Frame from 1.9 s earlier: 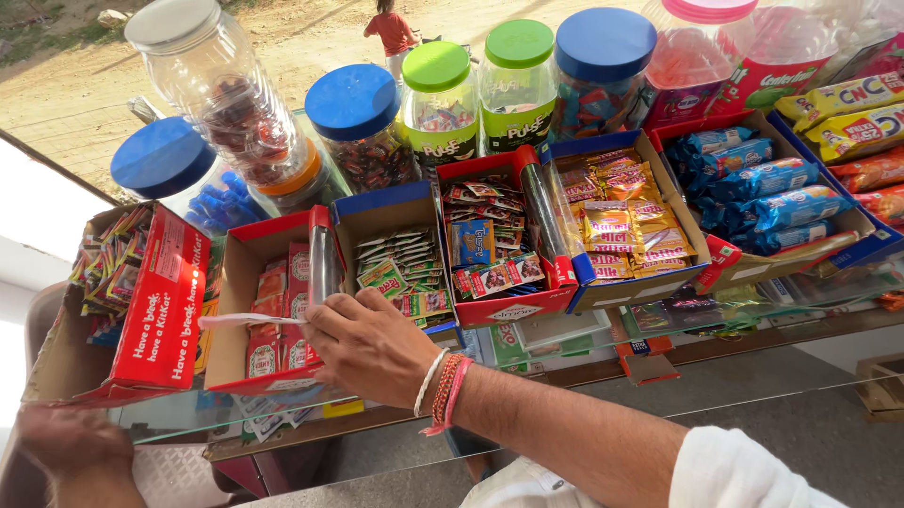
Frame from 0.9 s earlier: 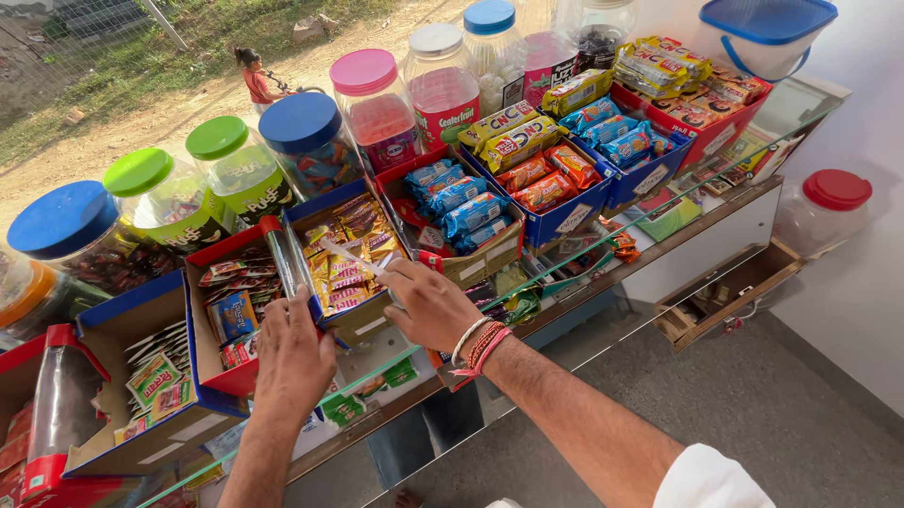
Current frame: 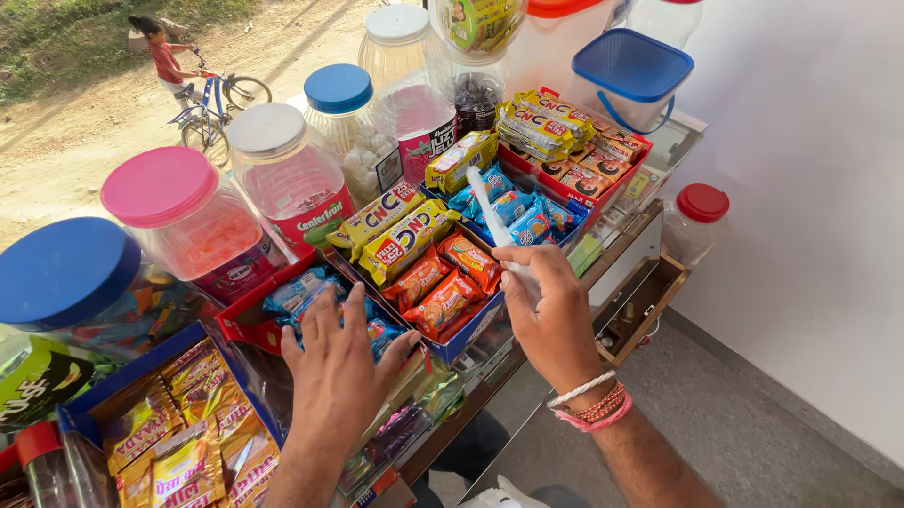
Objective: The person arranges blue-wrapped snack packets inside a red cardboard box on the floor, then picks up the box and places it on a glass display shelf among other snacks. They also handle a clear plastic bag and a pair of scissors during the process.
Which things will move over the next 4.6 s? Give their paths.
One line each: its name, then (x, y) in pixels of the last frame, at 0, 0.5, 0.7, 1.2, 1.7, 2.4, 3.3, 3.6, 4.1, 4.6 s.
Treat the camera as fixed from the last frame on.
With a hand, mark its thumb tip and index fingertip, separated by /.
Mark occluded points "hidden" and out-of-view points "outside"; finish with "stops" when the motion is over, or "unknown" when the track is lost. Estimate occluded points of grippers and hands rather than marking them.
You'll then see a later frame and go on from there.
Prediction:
white folded plastic strip: (494, 223) (564, 133) (571, 138) (564, 151) (589, 142) (569, 133) (649, 89) (633, 50) (613, 63) (543, 43)
yellow CNC biscuit packet: (462, 159) (462, 159) (462, 159) (462, 159) (493, 140) (397, 196) (493, 140) (493, 152) (501, 149) (501, 149)
yellow CNC biscuit packet: (535, 134) (535, 134) (535, 134) (535, 134) (535, 134) (535, 134) (535, 134) (566, 118) (560, 103) (485, 130)
yellow CNC biscuit packet: (557, 116) (557, 116) (557, 116) (557, 116) (557, 116) (557, 116) (557, 116) (589, 97) (582, 85) (510, 90)
left hand: (413, 336)/(355, 280) (441, 281)/(399, 243) (488, 273)/(453, 241) (505, 225)/(479, 199) (483, 165)/(468, 142) (385, 236)/(348, 192) (472, 167)/(457, 140) (467, 179)/(453, 161) (469, 183)/(463, 139) (472, 124)/(464, 123)
right hand: (508, 274)/(503, 253) (590, 181)/(570, 173) (579, 186)/(566, 174) (575, 200)/(566, 185) (587, 190)/(582, 172) (565, 185)/(558, 166) (607, 151)/(624, 116) (566, 152)/(609, 86) (555, 136)/(594, 86) (502, 166)/(531, 81)

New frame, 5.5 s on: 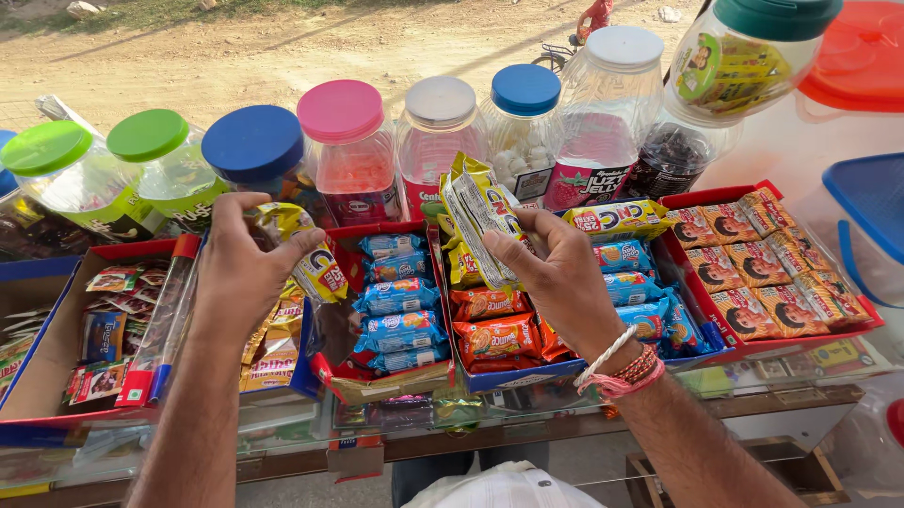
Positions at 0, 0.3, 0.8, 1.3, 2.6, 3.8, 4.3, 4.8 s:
white folded plastic strip: hidden hidden hidden (460, 203) (434, 220) (380, 245) stops
yellow CNC biscuit packet: (305, 251) (340, 261) (352, 288) (351, 290) (353, 314) (343, 277) (343, 277) hidden
yellow CNC biscuit packet: (484, 222) (471, 234) (463, 242) (452, 245) (425, 262) (318, 275) (343, 282) (346, 282)
left hand: (320, 235)/(261, 200) (352, 244)/(337, 203) (329, 253)/(350, 241) (345, 283)/(356, 246) (350, 342)/(362, 255) (310, 248)/(311, 209) (333, 256)/(344, 227) (348, 271)/(343, 218)
right hand: (493, 238)/(495, 217) (477, 252)/(488, 231) (465, 262)/(479, 239) (451, 271)/(472, 241) (424, 293)/(456, 255) (364, 293)/(373, 262) (381, 307)/(379, 274) (398, 308)/(386, 274)

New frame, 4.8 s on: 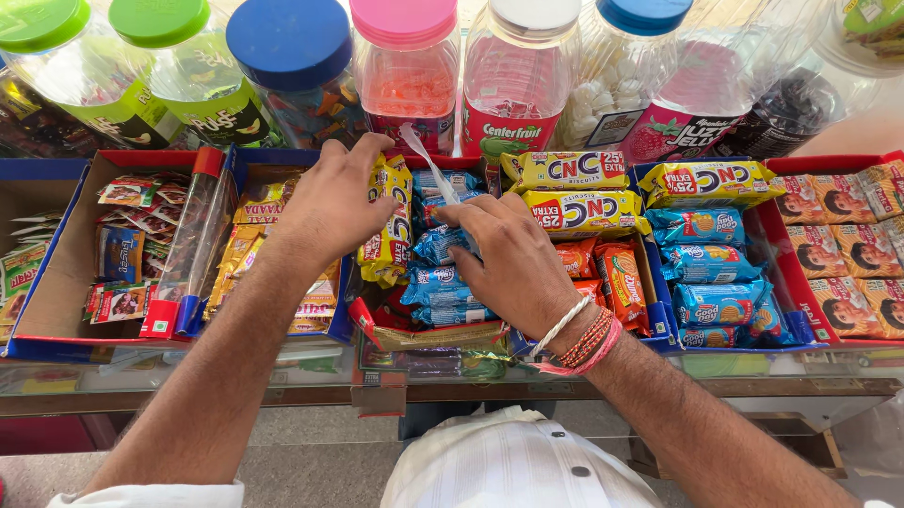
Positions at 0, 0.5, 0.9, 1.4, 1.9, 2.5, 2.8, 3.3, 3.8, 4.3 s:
white folded plastic strip: (435, 172) (440, 168) (444, 157) (452, 159) (468, 172) (701, 160) (741, 211) (839, 256) (870, 243) (780, 361)
left hand: (392, 206)/(386, 142) (381, 201)/(372, 168) (386, 217)/(388, 162) (413, 302)/(414, 209) (434, 311)/(426, 201) (683, 217)/(665, 173) (746, 230)/(754, 215) (811, 271)/(810, 260) (824, 301)/(821, 260) (774, 388)/(782, 389)
right hand: (454, 253)/(443, 213) (459, 249)/(444, 211) (460, 242)/(446, 206) (475, 235)/(467, 199) (488, 247)/(482, 219) (700, 276)/(688, 272) (760, 293)/(788, 281) (814, 302)/(843, 287) (834, 322)/(848, 305) (801, 470)/(804, 448)

